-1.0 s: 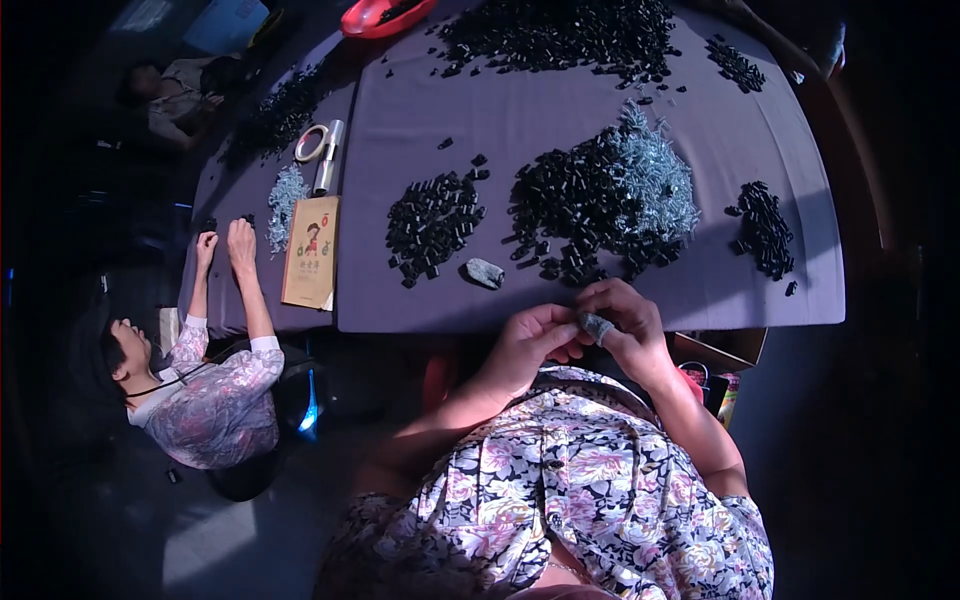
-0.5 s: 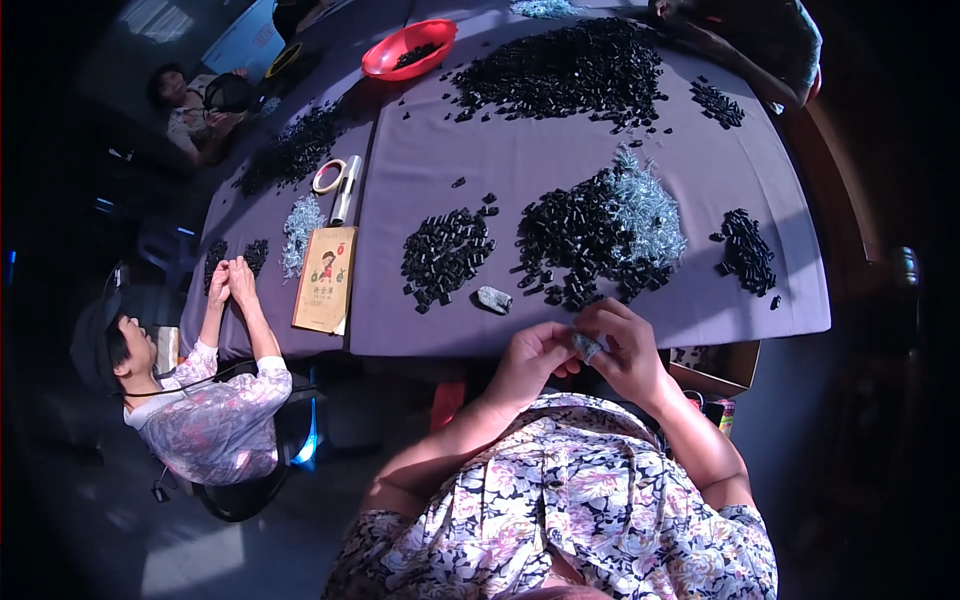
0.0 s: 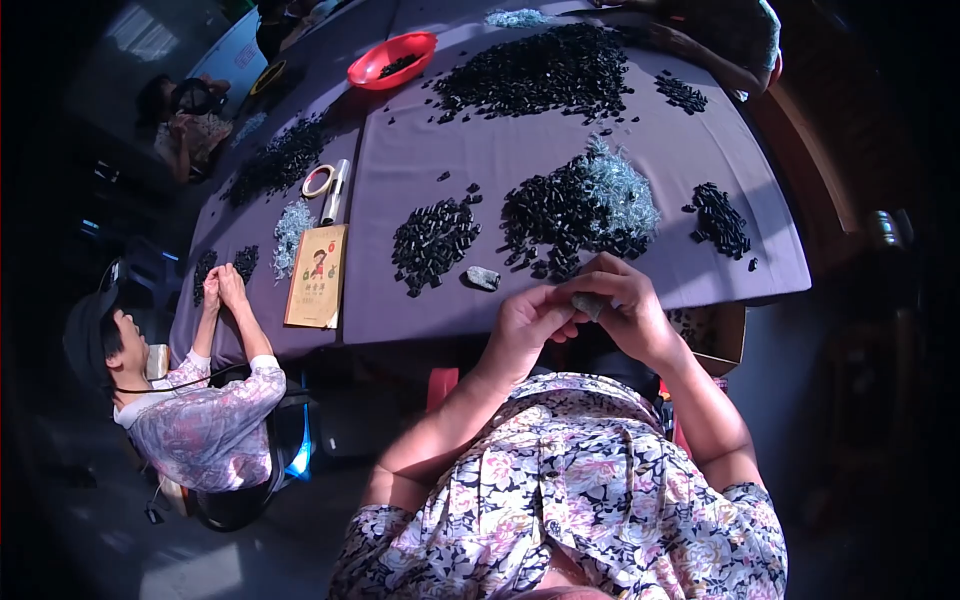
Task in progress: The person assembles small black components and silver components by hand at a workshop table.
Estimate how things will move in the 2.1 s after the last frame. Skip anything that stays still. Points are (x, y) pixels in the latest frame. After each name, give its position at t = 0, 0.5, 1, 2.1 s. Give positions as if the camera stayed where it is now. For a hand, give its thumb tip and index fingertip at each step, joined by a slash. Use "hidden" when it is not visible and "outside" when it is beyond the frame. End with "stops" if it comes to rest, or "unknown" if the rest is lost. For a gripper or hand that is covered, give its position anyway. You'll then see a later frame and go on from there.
small black component: (571, 306) hidden hidden (574, 347)
left hand: (569, 309)/(577, 299) (568, 347)/(577, 346) (573, 372)/(578, 368) (573, 362)/(581, 352)
right hand: (591, 308)/(569, 288) (584, 349)/(577, 338) (581, 367)/(581, 354) (593, 350)/(573, 335)

